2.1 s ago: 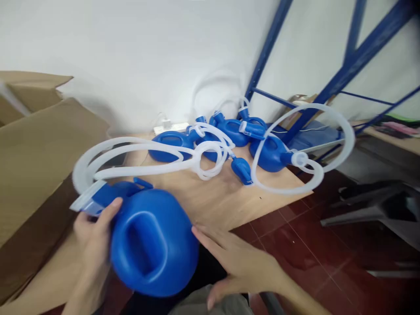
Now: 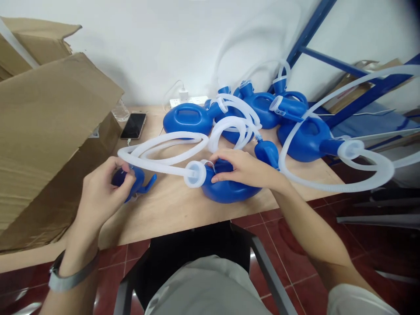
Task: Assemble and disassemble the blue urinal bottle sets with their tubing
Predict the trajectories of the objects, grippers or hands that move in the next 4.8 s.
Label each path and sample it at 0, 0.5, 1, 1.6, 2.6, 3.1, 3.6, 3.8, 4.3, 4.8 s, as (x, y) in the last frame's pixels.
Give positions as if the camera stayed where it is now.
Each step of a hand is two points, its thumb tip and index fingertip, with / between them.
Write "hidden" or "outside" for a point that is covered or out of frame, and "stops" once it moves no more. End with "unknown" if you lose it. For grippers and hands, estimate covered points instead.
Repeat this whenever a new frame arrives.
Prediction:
blue urinal bottle: (233, 181) (236, 185) (238, 187) (237, 187) (236, 187) (237, 185) (239, 182) (238, 184) (240, 180) (244, 180)
coiled white tubing with cap: (164, 151) (167, 149) (174, 149) (172, 148) (172, 152) (167, 155) (168, 154) (166, 154) (175, 172) (157, 160)
left hand: (133, 172)/(128, 172) (198, 191)/(208, 174) (209, 182)/(210, 162) (207, 181)/(204, 163) (207, 188)/(198, 158) (211, 189)/(198, 165) (206, 170)/(192, 166) (201, 163)/(187, 174) (177, 127)/(166, 149) (199, 160)/(202, 157)
right hand: (208, 179)/(210, 168) (208, 183)/(217, 173) (207, 169)/(217, 171) (208, 174)/(216, 172) (213, 179)/(214, 168) (205, 196)/(204, 163) (197, 182)/(197, 145) (196, 183)/(196, 149) (201, 175)/(200, 150) (202, 181)/(212, 166)

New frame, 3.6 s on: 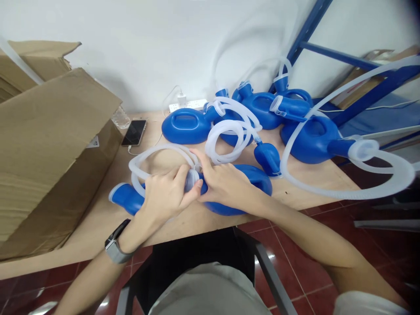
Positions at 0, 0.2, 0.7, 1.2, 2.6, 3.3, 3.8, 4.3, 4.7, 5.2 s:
blue urinal bottle: (238, 188) (237, 190) (238, 186) (243, 185) (244, 186) (243, 184) (245, 185) (251, 184) stops
blue funnel receiver: (127, 199) (127, 199) (127, 199) (127, 199) (127, 199) (127, 199) (127, 199) (127, 199) (139, 202) (155, 199)
coiled white tubing with cap: (161, 163) (160, 162) (170, 180) (150, 169) (150, 170) (150, 170) (150, 170) (150, 170) (150, 170) (153, 165)
small white ring: hidden hidden (196, 173) (196, 173) (200, 169) (199, 174) (181, 161) (194, 169) (203, 174) (203, 174)
translucent lid with ring strap: (115, 192) (115, 192) (115, 192) (115, 192) (115, 192) (115, 192) (115, 192) (115, 192) (110, 208) (133, 202)
left hand: (199, 178)/(187, 173) (195, 170)/(183, 181) (167, 136)/(159, 157) (193, 168)/(197, 164) (201, 168)/(203, 177) (206, 185)/(202, 183) (192, 167)/(186, 165) (211, 170)/(214, 170) (133, 202)/(128, 189) (145, 210)/(132, 197)
right hand: (193, 189)/(193, 152) (192, 190)/(191, 155) (197, 182)/(196, 156) (198, 188)/(208, 172) (206, 176)/(207, 170) (200, 183)/(206, 168) (204, 182)/(211, 172) (209, 193)/(210, 167) (194, 206)/(191, 198) (180, 202)/(183, 185)

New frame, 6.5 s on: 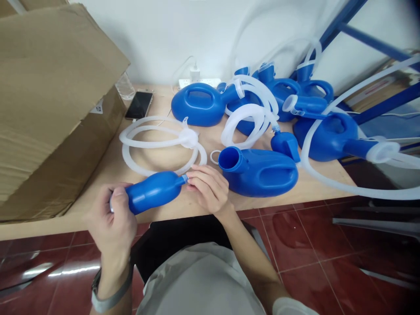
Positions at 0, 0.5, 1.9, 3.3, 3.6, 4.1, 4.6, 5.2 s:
blue funnel receiver: (152, 192) (154, 197) (155, 196) (154, 197) (158, 199) (155, 200) (153, 201) (159, 198)
coiled white tubing with cap: (161, 144) (157, 145) (158, 142) (165, 145) (164, 145) (166, 144) (166, 147) (169, 146)
translucent lid with ring strap: (114, 202) (116, 209) (119, 206) (114, 207) (124, 210) (118, 212) (114, 211) (124, 208)
left hand: (120, 190)/(132, 191) (120, 197)/(133, 193) (124, 193)/(133, 189) (122, 192)/(132, 187) (130, 198)/(136, 189) (125, 198)/(133, 190) (122, 197)/(131, 189) (130, 195)/(137, 189)
right hand: (187, 187)/(182, 183) (187, 175)/(182, 181) (185, 175)/(183, 188) (186, 178)/(183, 187) (187, 176)/(189, 192) (184, 198)/(184, 192) (191, 199)/(178, 186) (195, 195)/(179, 173)

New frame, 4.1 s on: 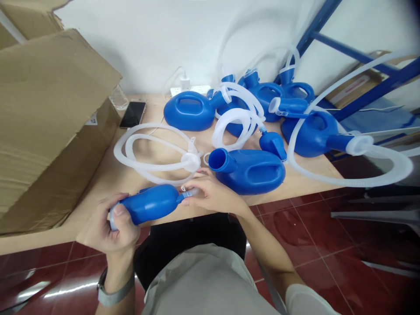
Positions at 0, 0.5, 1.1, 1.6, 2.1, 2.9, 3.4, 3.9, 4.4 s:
blue funnel receiver: (150, 204) (148, 205) (154, 201) (174, 200) (178, 193) (179, 196) (181, 190) stops
translucent lid with ring strap: (114, 217) (111, 216) (120, 214) (159, 207) (160, 198) (166, 204) (167, 194) (157, 195) (148, 197)
left hand: (120, 203)/(128, 195) (118, 203)/(127, 195) (125, 200)/(132, 195) (165, 198)/(161, 187) (165, 193)/(166, 184) (161, 181)/(160, 193) (180, 198)/(167, 176) unknown
right hand: (178, 200)/(179, 195) (185, 201)/(172, 189) (189, 197)/(173, 176) (167, 213)/(163, 183) (174, 198)/(168, 182) (171, 204)/(168, 183) (171, 196)/(171, 176) (170, 195)/(169, 177) (174, 193)/(171, 175)

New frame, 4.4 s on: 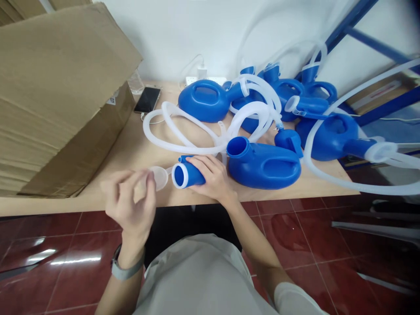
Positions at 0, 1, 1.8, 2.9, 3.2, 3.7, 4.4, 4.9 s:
blue funnel receiver: (192, 174) (191, 182) (190, 175) (188, 176) (184, 177) (184, 177) (189, 169) (189, 168)
translucent lid with ring strap: (161, 177) (173, 180) (168, 182) (174, 177) (171, 176) (170, 178) (186, 173) (186, 178)
left hand: (155, 174)/(148, 166) (181, 166)/(175, 166) (169, 173)/(170, 174) (175, 186)/(179, 188) (172, 185)/(173, 190) (171, 181)/(172, 189) (190, 178)/(185, 186) (190, 181)/(182, 187)
right hand: (185, 178)/(185, 160) (186, 185)/(183, 169) (183, 180)/(183, 162) (182, 182)/(179, 164) (178, 181)/(174, 164) (178, 179)/(174, 164) (182, 169)/(179, 166) (180, 171)/(178, 170)

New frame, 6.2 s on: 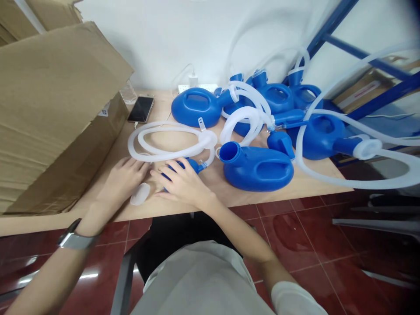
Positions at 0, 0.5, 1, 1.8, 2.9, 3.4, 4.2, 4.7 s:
blue funnel receiver: (184, 170) (179, 174) (178, 174) (177, 174) (170, 180) (163, 183) (147, 177) (149, 176)
coiled white tubing with cap: (171, 142) (171, 142) (171, 142) (172, 141) (170, 143) (164, 138) (168, 129) (174, 142)
translucent lid with ring strap: (140, 192) (133, 174) (138, 170) (144, 172) (139, 166) stops
left hand: (140, 172)/(150, 169) (128, 173)/(135, 167) (148, 186)/(153, 180) (155, 187)/(156, 187) (158, 188)/(151, 177) (171, 182)/(158, 173) (158, 173)/(140, 163) (154, 172)/(142, 165)
right hand: (156, 190)/(153, 172) (133, 219)/(139, 195) (144, 218)/(144, 207) (193, 177)/(191, 158) (193, 172)/(188, 178) (187, 170)/(184, 178) (188, 173)/(181, 168) (179, 188)/(190, 183)

